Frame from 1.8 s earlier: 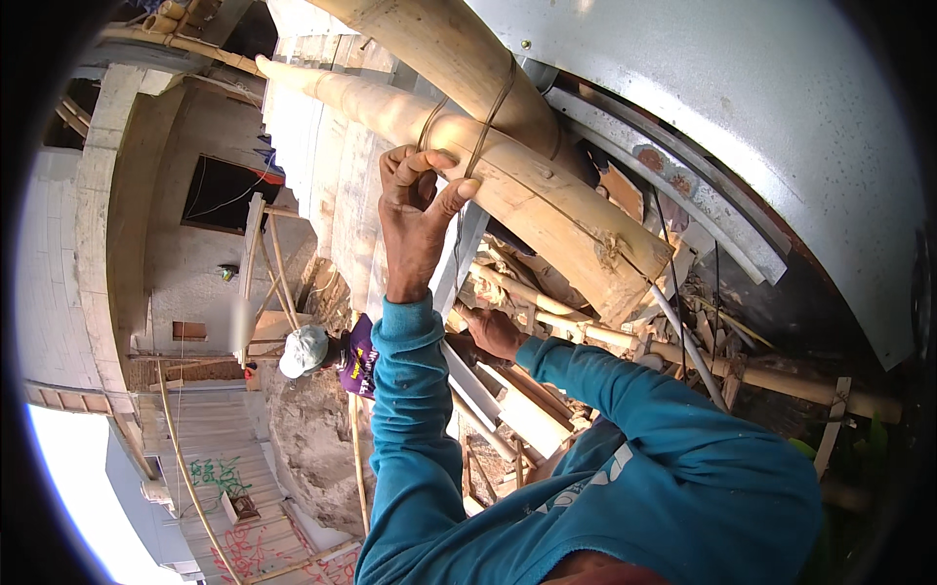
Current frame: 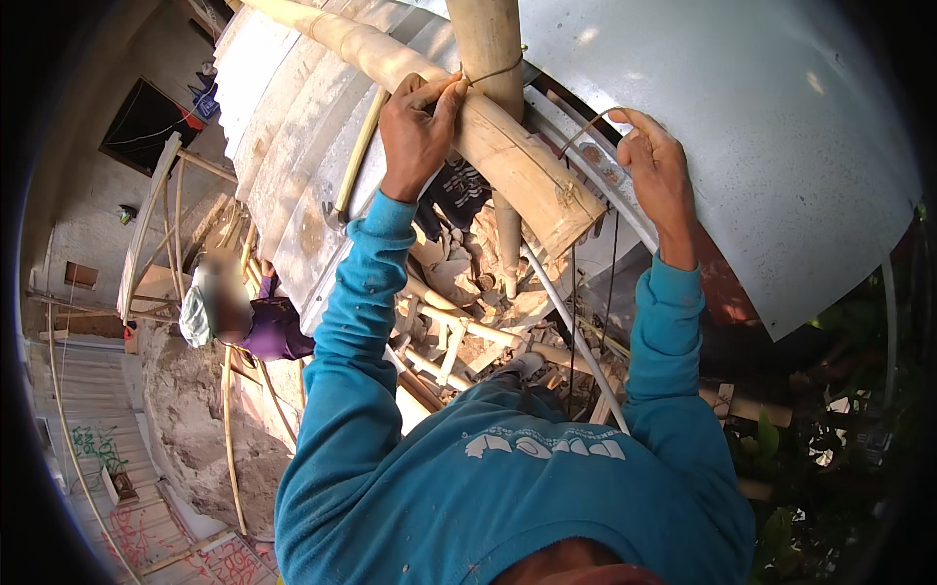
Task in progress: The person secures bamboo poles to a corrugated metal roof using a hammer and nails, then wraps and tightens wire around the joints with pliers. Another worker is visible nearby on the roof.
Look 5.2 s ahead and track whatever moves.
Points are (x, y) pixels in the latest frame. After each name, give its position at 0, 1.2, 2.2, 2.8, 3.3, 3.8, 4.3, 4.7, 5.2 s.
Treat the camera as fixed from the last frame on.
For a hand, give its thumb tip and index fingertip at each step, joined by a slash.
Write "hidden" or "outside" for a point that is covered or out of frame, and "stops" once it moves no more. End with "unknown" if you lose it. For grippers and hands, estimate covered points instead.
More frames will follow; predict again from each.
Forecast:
metal binding wire: (505, 76) (498, 71) (511, 70) (502, 82) (501, 92) (493, 95) (495, 98) (478, 97) (474, 92)
left hand: (462, 88)/(458, 77) (477, 81)/(467, 70) (471, 88)/(461, 76) (471, 90)/(458, 80) (453, 96)/(443, 95) (447, 100)/(418, 118) (439, 100)/(435, 117) (432, 104)/(436, 123) (435, 100)/(441, 130)
right hand: (632, 136)/(615, 118) (634, 145)/(635, 145) outside outside (464, 45)/(453, 36) (455, 75)/(451, 76) (464, 85)/(459, 90) (448, 38)/(440, 40) outside

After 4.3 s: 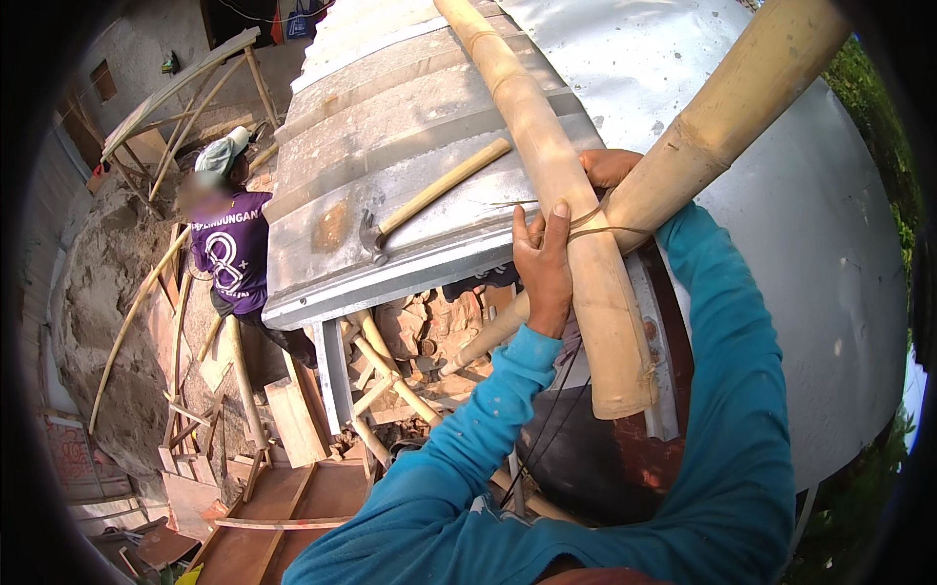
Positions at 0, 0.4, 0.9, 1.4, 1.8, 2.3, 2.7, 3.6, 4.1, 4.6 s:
metal binding wire: (589, 228) (587, 225) (581, 215) (552, 229) (547, 227) (565, 233) (555, 230) (570, 223) stops
left hand: (558, 206)/(526, 208) (548, 204)/(533, 220) (547, 199)/(528, 227) (527, 223)/(539, 225) (565, 248)/(544, 222) (572, 244)/(562, 227) (576, 238)/(571, 229) (553, 228)/(559, 219) (548, 225)/(552, 211) (553, 236)/(557, 224)
right hand: (567, 196)/(555, 195) (577, 142)/(566, 136) (755, 169)/(752, 156) (561, 230)/(556, 218) (558, 223)/(558, 221) (573, 234)/(573, 228) (557, 233)/(558, 229) (581, 211)/(587, 212) (580, 217)/(580, 208) (569, 215)/(574, 208)

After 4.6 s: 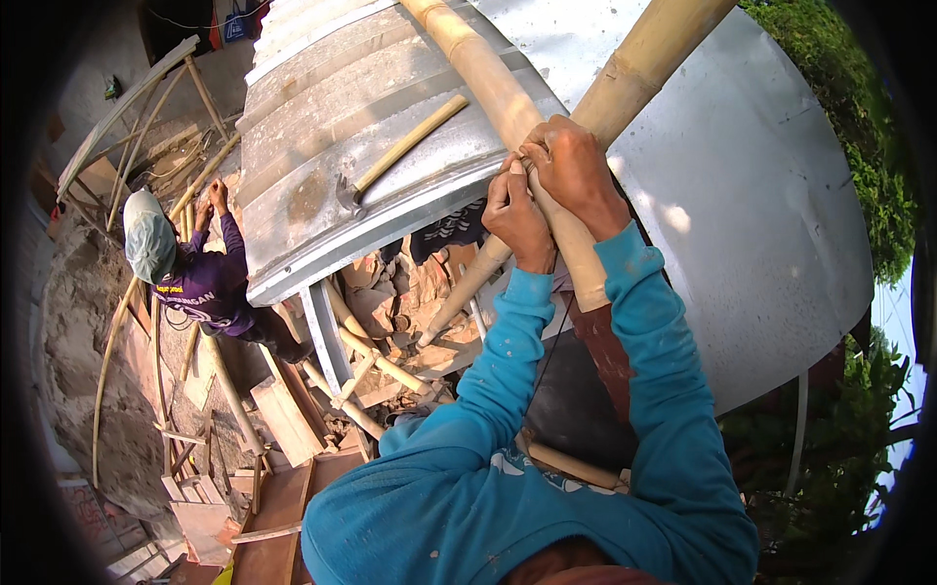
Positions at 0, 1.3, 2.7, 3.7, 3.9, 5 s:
metal binding wire: (524, 158) (551, 155) (545, 146) stops
left hand: (516, 168)/(518, 159) (523, 168)/(515, 154) (492, 85)/(477, 83) (509, 89)/(495, 115) (507, 88)/(493, 114) (537, 108)/(508, 133)
right hand: (528, 147)/(531, 142) (561, 249)/(595, 202) (615, 409)/(615, 410) (595, 425)/(594, 436) (588, 398)/(588, 405) (508, 412)/(487, 419)

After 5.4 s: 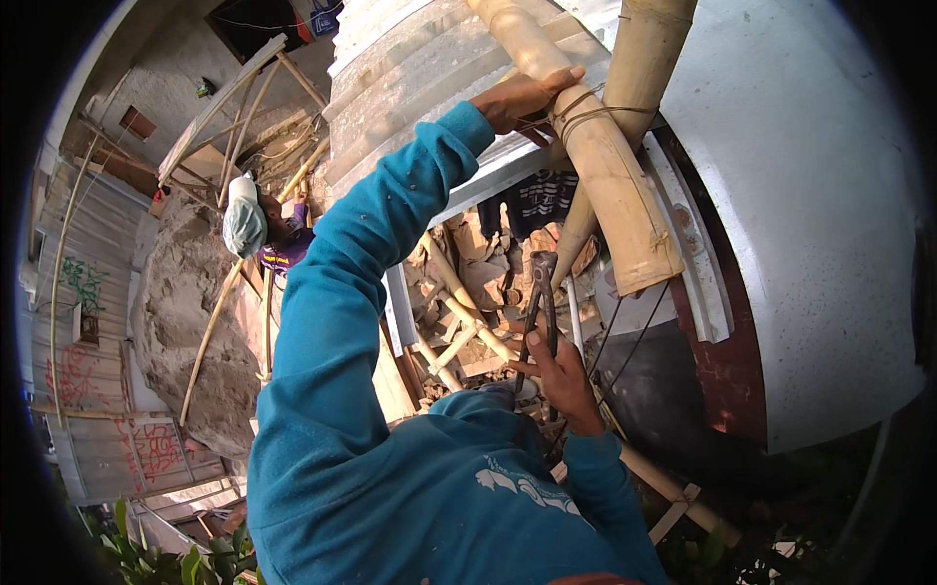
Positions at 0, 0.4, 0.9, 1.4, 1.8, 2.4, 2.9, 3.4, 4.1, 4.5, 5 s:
steel pincer pliers: (540, 304) (523, 189) (507, 166) (508, 166) (528, 168) (546, 196) (526, 180) (536, 187) (518, 175) (521, 182) (543, 170)
left hand: (583, 75)/(569, 106) (585, 77)/(568, 103) (581, 78)/(567, 108) (583, 78)/(574, 108) (589, 69)/(572, 85) (590, 68)/(570, 89) (599, 99)/(595, 116) (606, 101)/(610, 115) (603, 101)/(592, 122) (586, 114)/(559, 141) (562, 158)/(557, 200)
right hand: (534, 332)/(521, 321) (498, 203)/(498, 180) (478, 169)/(487, 148) (495, 158)/(470, 156) (522, 164)/(492, 170) (539, 199)/(511, 210) (503, 179)/(493, 211) (497, 224)/(521, 207) (532, 180)/(479, 168) (535, 211)/(471, 219) (544, 214)/(521, 215)

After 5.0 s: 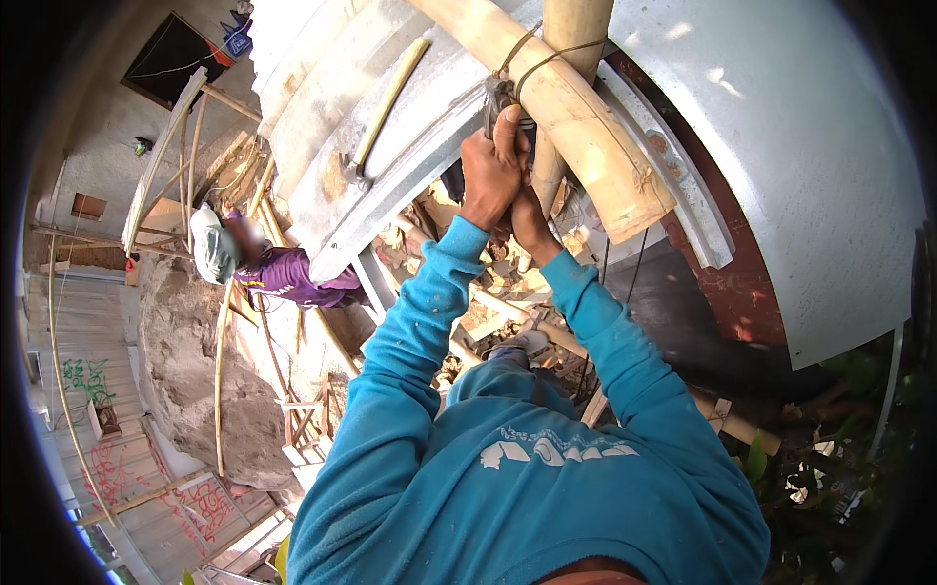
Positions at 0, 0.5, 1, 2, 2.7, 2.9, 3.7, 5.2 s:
metal binding wire: (533, 67) (530, 64) (542, 63) (538, 67) (569, 59) (569, 59) (569, 59) (544, 60)
steel pincer pliers: (499, 124) (491, 122) (449, 100) (464, 143) (485, 131) (449, 167) (433, 125) (468, 138)
left hand: (516, 109)/(522, 154) (507, 117)/(493, 162) (460, 124)/(421, 122) (495, 160)/(428, 165) (459, 79)/(463, 115) outside outside (504, 82)/(478, 105)
right hand: (512, 169)/(488, 176) (468, 216)/(471, 196) (361, 174)/(344, 163) (449, 208)/(414, 200) (489, 186)/(434, 147) (458, 231)/(430, 182) (400, 159)/(409, 121) (444, 174)/(436, 188)

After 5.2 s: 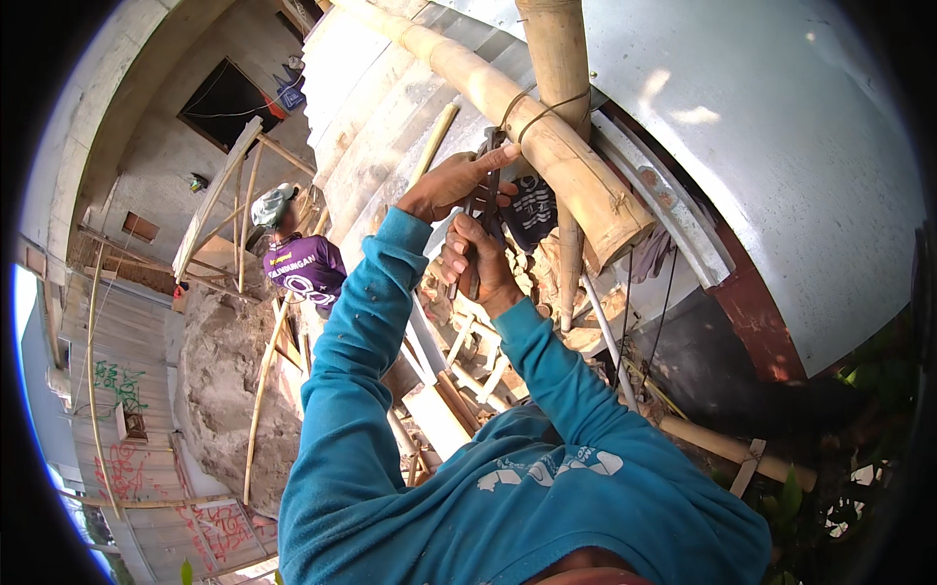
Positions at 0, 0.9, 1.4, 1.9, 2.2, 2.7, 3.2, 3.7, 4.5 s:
steel pincer pliers: (483, 190) (473, 187) (506, 184) (480, 170) (466, 156) (477, 182) (505, 184) (476, 156) (514, 196)
left hand: (507, 141)/(494, 163) (479, 147)/(432, 137) (520, 169)/(524, 199) (519, 187)/(483, 202) (496, 184)/(439, 175) (500, 166)/(497, 195) (514, 160)/(528, 199) (490, 162)/(462, 185) (518, 166)/(533, 200)
right hand: (462, 220)/(458, 233) (453, 210)/(436, 240) (500, 252)/(506, 276) (427, 261)/(431, 241) (385, 218)/(384, 202) (429, 233)/(433, 260) (488, 266)/(494, 280) (417, 217)/(415, 208) (507, 251)/(530, 274)

